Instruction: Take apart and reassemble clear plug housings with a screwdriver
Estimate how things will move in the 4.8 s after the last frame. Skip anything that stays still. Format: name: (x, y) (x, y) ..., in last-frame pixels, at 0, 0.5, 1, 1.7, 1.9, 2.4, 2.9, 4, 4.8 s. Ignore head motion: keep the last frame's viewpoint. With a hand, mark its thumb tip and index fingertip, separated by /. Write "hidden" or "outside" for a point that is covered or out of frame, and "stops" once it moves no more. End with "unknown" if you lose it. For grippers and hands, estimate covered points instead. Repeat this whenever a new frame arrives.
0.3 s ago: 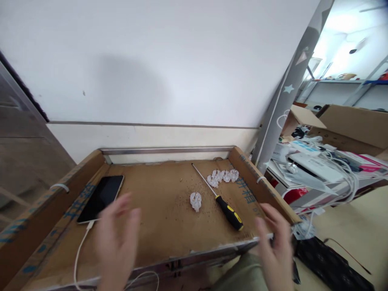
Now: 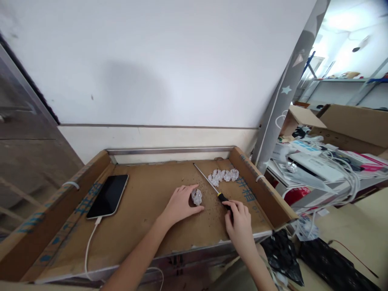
black and yellow screwdriver: (222, 198) (214, 193) (214, 193) (214, 193) (214, 193) (214, 193) (214, 193) hidden (206, 156)
white plug base: (196, 196) (188, 189) (190, 188) (192, 195) (192, 195) (192, 195) (192, 195) (199, 196) (200, 196)
clear plug cover: (196, 195) (189, 187) (190, 185) (194, 181) (195, 179) (191, 180) (198, 179) hidden hidden
left hand: (203, 208)/(199, 186) (190, 201)/(191, 190) (190, 202)/(191, 187) (191, 193)/(188, 184) (188, 189)/(188, 184) (185, 186)/(184, 187) (189, 189)/(188, 187) (205, 198)/(204, 197) (205, 198)/(205, 197)
right hand: (229, 212)/(224, 203) (193, 192)/(188, 189) (189, 193)/(189, 187) (193, 179)/(194, 179) (195, 177)/(193, 178) (193, 179)/(191, 178) (201, 175)/(201, 172) unknown

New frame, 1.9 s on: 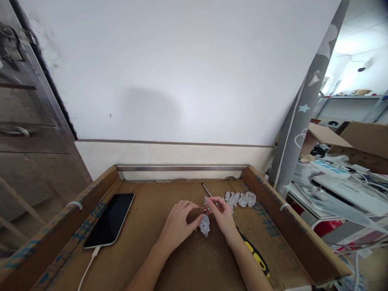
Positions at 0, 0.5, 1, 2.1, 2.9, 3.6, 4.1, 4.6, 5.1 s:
black and yellow screwdriver: (241, 235) (241, 235) (241, 235) hidden (253, 202) (249, 196) (248, 191) (239, 189) (239, 184)
white plug base: (204, 225) (204, 225) (204, 225) (213, 227) stops
left hand: (200, 216)/(200, 210) (196, 212)/(196, 213) (201, 217)/(200, 213) (220, 229)/(219, 229) stops
right hand: (207, 201)/(205, 201) (205, 204)/(203, 202) (215, 200)/(214, 196) unknown

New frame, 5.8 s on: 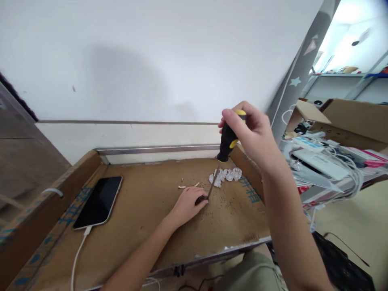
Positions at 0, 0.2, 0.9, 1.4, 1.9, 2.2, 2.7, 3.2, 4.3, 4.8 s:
black and yellow screwdriver: (224, 152) (227, 157) (224, 160) (240, 162) (240, 163) (236, 164) (234, 164) (233, 166) (239, 164) (240, 168)
right hand: (234, 112)/(232, 124) (233, 114)/(231, 118) (231, 114)/(227, 129) (312, 114)/(253, 134) (310, 116)/(252, 135) (300, 118)/(245, 138) (294, 118)/(242, 139) (296, 118)/(241, 139) (313, 118)/(249, 138) (316, 120)/(250, 141)

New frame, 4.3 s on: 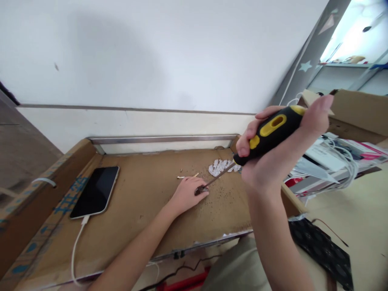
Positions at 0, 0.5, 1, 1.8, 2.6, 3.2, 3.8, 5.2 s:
black and yellow screwdriver: (246, 153) (249, 156) (244, 157) (242, 157) (241, 156) (244, 160) (231, 153) (230, 146)
right hand: (347, 94)/(260, 123) (353, 96)/(261, 126) (334, 101)/(259, 126) (322, 103)/(254, 127) (319, 105)/(252, 128) (322, 112)/(257, 132) (304, 88)/(234, 128) (229, 129)/(225, 117)

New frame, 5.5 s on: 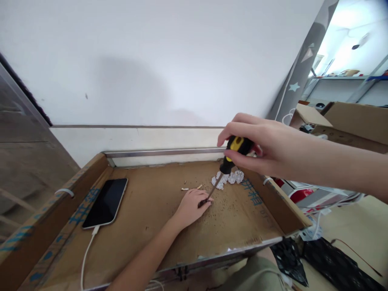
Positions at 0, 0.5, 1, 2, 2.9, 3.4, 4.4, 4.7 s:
black and yellow screwdriver: (228, 163) (237, 165) (239, 165) (236, 164) (233, 171) (236, 170) (244, 171) (240, 166)
white plug base: (204, 201) (203, 200) (203, 201) (200, 203) (201, 200) (201, 198) (212, 195) (210, 197)
left hand: (210, 202)/(213, 202) (210, 203)/(211, 201) (210, 202)/(212, 201) (209, 202)/(209, 203) (209, 200)/(208, 200) (206, 195)/(204, 193) (138, 180)/(126, 170) (205, 198)/(205, 197)
right hand: (234, 158)/(223, 146) (249, 167)/(234, 155) (253, 170)/(233, 142) (250, 168)/(235, 157) (244, 175)/(231, 164) (246, 174)/(232, 165) (254, 172)/(239, 163) (249, 163)/(232, 156)

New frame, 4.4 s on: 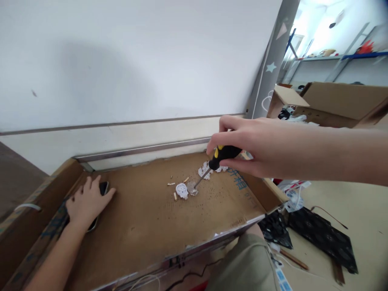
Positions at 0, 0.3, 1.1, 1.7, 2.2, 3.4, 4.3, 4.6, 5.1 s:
black and yellow screwdriver: (215, 162) (211, 157) (213, 149) (210, 192) stops
white plug base: (182, 191) (187, 191) (178, 188) (181, 190) (181, 190) (181, 190) (186, 190) (188, 192) (190, 190)
left hand: (118, 184)/(104, 175) (190, 192)/(190, 190) (186, 181)/(187, 182) (169, 192)/(171, 193) (155, 186)/(156, 183) (167, 194)/(168, 191) (193, 186)/(195, 183) (194, 189)/(196, 189) (192, 191)/(194, 191)
right hand: (225, 161)/(211, 153) (218, 153)/(203, 147) (224, 140)/(215, 126) (213, 200)/(212, 193) (211, 194)/(211, 193) stops

